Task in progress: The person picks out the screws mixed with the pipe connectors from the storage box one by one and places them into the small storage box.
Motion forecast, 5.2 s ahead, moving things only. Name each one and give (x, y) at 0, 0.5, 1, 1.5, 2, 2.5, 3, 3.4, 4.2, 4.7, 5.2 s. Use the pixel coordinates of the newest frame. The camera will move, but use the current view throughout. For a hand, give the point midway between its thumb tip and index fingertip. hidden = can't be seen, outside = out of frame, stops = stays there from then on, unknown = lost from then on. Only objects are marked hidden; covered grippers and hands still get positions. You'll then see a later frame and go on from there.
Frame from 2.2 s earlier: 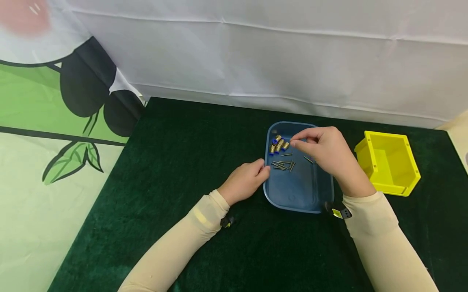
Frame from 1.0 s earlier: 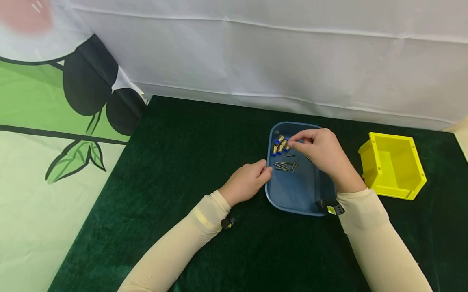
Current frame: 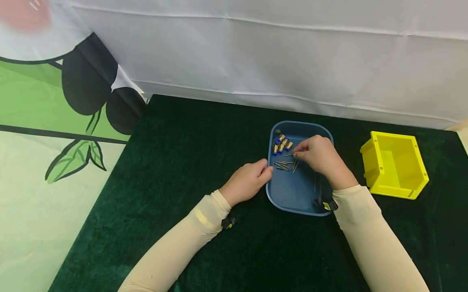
thin metal screw: (289, 155) (289, 155) (290, 156) (292, 158) (293, 153) (301, 138) (318, 138) (336, 139) (368, 144) (391, 152) hidden
right hand: (287, 154) (287, 156) (288, 156) (290, 160) (291, 157) (300, 144) (317, 143) (334, 145) (366, 149) (390, 158) (396, 159)

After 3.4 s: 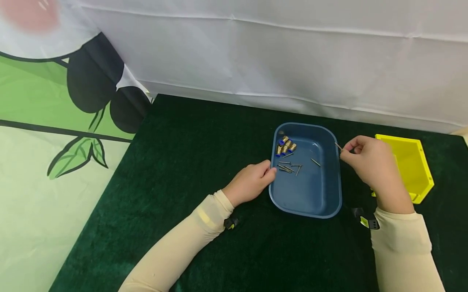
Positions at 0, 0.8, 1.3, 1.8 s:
thin metal screw: (339, 146) (373, 153) (398, 162) hidden
right hand: (338, 152) (373, 158) (398, 169) (404, 170)

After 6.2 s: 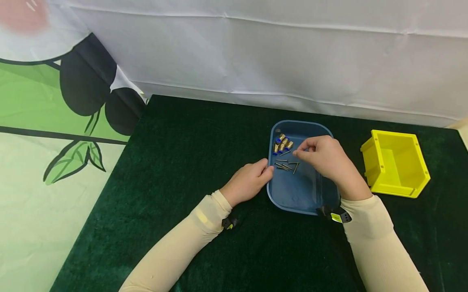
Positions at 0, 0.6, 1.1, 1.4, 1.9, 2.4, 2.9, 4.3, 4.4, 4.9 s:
thin metal screw: (282, 160) (282, 160) (282, 160) (282, 160) (282, 160) (282, 160) (282, 160) (292, 144) (295, 140) (334, 138)
right hand: (289, 154) (288, 154) (288, 157) (289, 157) (292, 158) (288, 159) (281, 158) (292, 150) (296, 147) (334, 144)

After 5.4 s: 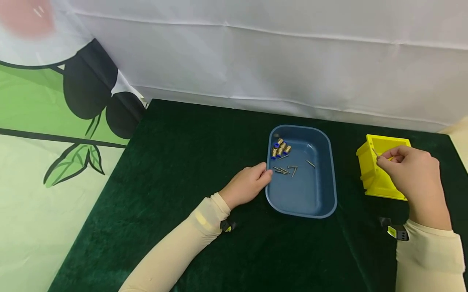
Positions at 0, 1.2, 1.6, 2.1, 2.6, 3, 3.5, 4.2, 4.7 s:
thin metal screw: (374, 152) hidden hidden (383, 178) stops
thin metal screw: (284, 157) (284, 157) (284, 157) (284, 157) (284, 157) (284, 157) (282, 158) (288, 158) (293, 149)
right hand: (375, 161) (328, 153) (306, 145) (287, 141) (282, 144) (280, 152) (279, 154) (285, 159) (291, 151)

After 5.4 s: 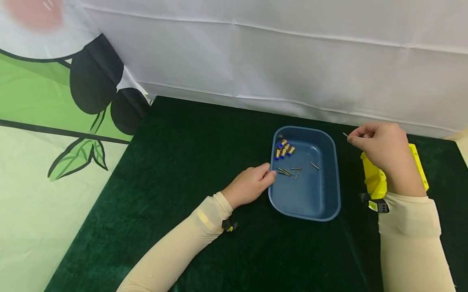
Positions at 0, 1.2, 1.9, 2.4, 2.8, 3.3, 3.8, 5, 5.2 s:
thin metal screw: (346, 135) (361, 153) (356, 156) (353, 163) (344, 173) stops
right hand: (343, 138) (357, 157) (353, 160) (352, 163) (342, 161) (327, 161) (305, 163) (288, 154) (286, 159)

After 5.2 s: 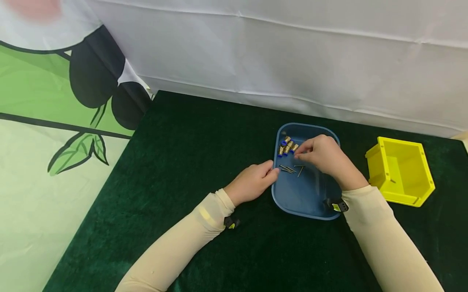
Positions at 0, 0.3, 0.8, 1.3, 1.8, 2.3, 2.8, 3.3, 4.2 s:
thin metal screw: (298, 166) (297, 167) (295, 162) (297, 149) (309, 144) (325, 146) (344, 149) (360, 151) (356, 165)
right hand: (289, 157) (289, 164) (290, 160) (293, 151) (304, 146) (320, 147) (339, 150) (354, 151) (348, 157)

